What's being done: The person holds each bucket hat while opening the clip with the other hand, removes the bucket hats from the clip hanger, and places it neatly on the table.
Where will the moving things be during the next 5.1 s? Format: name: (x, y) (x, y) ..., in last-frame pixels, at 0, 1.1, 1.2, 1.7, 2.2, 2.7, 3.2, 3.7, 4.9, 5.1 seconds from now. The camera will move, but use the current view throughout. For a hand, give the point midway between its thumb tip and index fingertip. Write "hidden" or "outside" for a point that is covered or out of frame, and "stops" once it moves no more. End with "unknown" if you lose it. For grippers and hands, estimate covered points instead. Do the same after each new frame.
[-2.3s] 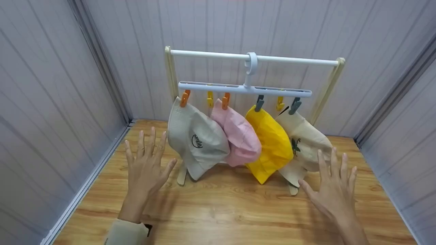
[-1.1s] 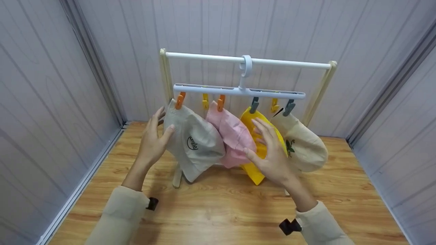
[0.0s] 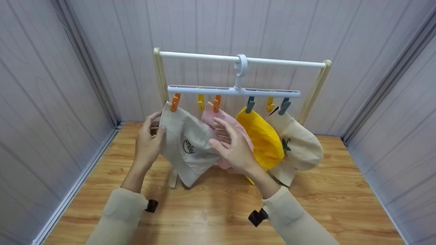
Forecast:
light grey Smile bucket hat: (188, 144) (186, 144) (186, 145) (185, 145) (185, 145) (182, 148) (181, 151) (178, 152) (176, 152) (175, 153)
left hand: (161, 118) (163, 119) (163, 119) (162, 119) (164, 120) (162, 119) (160, 122) (157, 123) (152, 124) (152, 124)
right hand: (209, 128) (174, 98) stops

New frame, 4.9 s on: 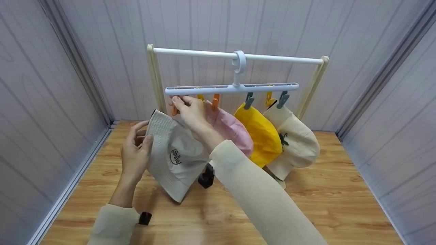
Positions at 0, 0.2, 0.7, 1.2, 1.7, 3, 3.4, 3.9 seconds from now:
left hand: (148, 127) (148, 128) (147, 127) (144, 128) (141, 129) (140, 131) stops
right hand: (170, 97) (169, 97) (169, 100) (169, 98) (170, 100) (170, 97) (170, 98) (176, 103)

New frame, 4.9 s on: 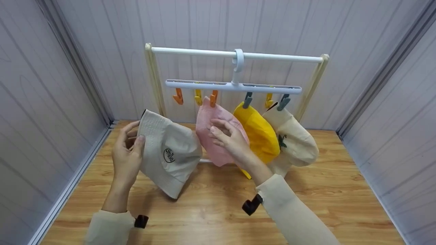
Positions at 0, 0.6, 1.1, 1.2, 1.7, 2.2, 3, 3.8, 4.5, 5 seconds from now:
light grey Smile bucket hat: (168, 153) (167, 152) (168, 152) (168, 152) (170, 153) (169, 153) (168, 154) (165, 159) (156, 167) (148, 174)
left hand: (139, 128) (136, 128) (137, 129) (137, 129) (137, 130) (136, 130) (129, 133) (121, 147) (110, 158) (102, 167)
right hand: (209, 123) (212, 143) (207, 159) (205, 162) (196, 169) (192, 172) (195, 169) (201, 164) (191, 167) (184, 171)

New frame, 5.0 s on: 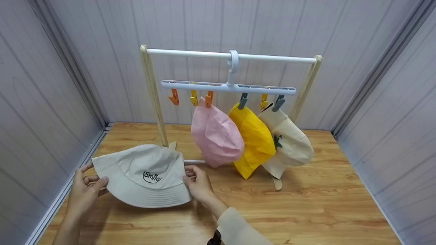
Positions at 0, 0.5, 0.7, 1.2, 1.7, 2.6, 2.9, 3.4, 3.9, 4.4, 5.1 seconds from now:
light grey Smile bucket hat: (144, 176) (140, 178) (140, 179) (138, 184) (139, 186) (136, 186) (135, 186) (136, 186) stops
left hand: (98, 169) (94, 174) (92, 175) (90, 179) (92, 180) (85, 192) (85, 194) (86, 194) (84, 192) (99, 168) (148, 143)
right hand: (180, 172) (176, 173) (174, 173) (170, 173) (169, 178) (165, 179) (168, 180) (169, 182) (177, 174) (187, 156) (208, 128)

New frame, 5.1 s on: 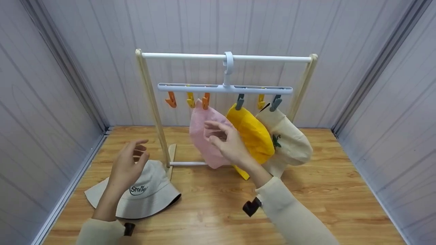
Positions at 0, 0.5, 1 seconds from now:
left hand: (146, 146) (175, 127) (183, 120)
right hand: (205, 130) (216, 113) (217, 111)

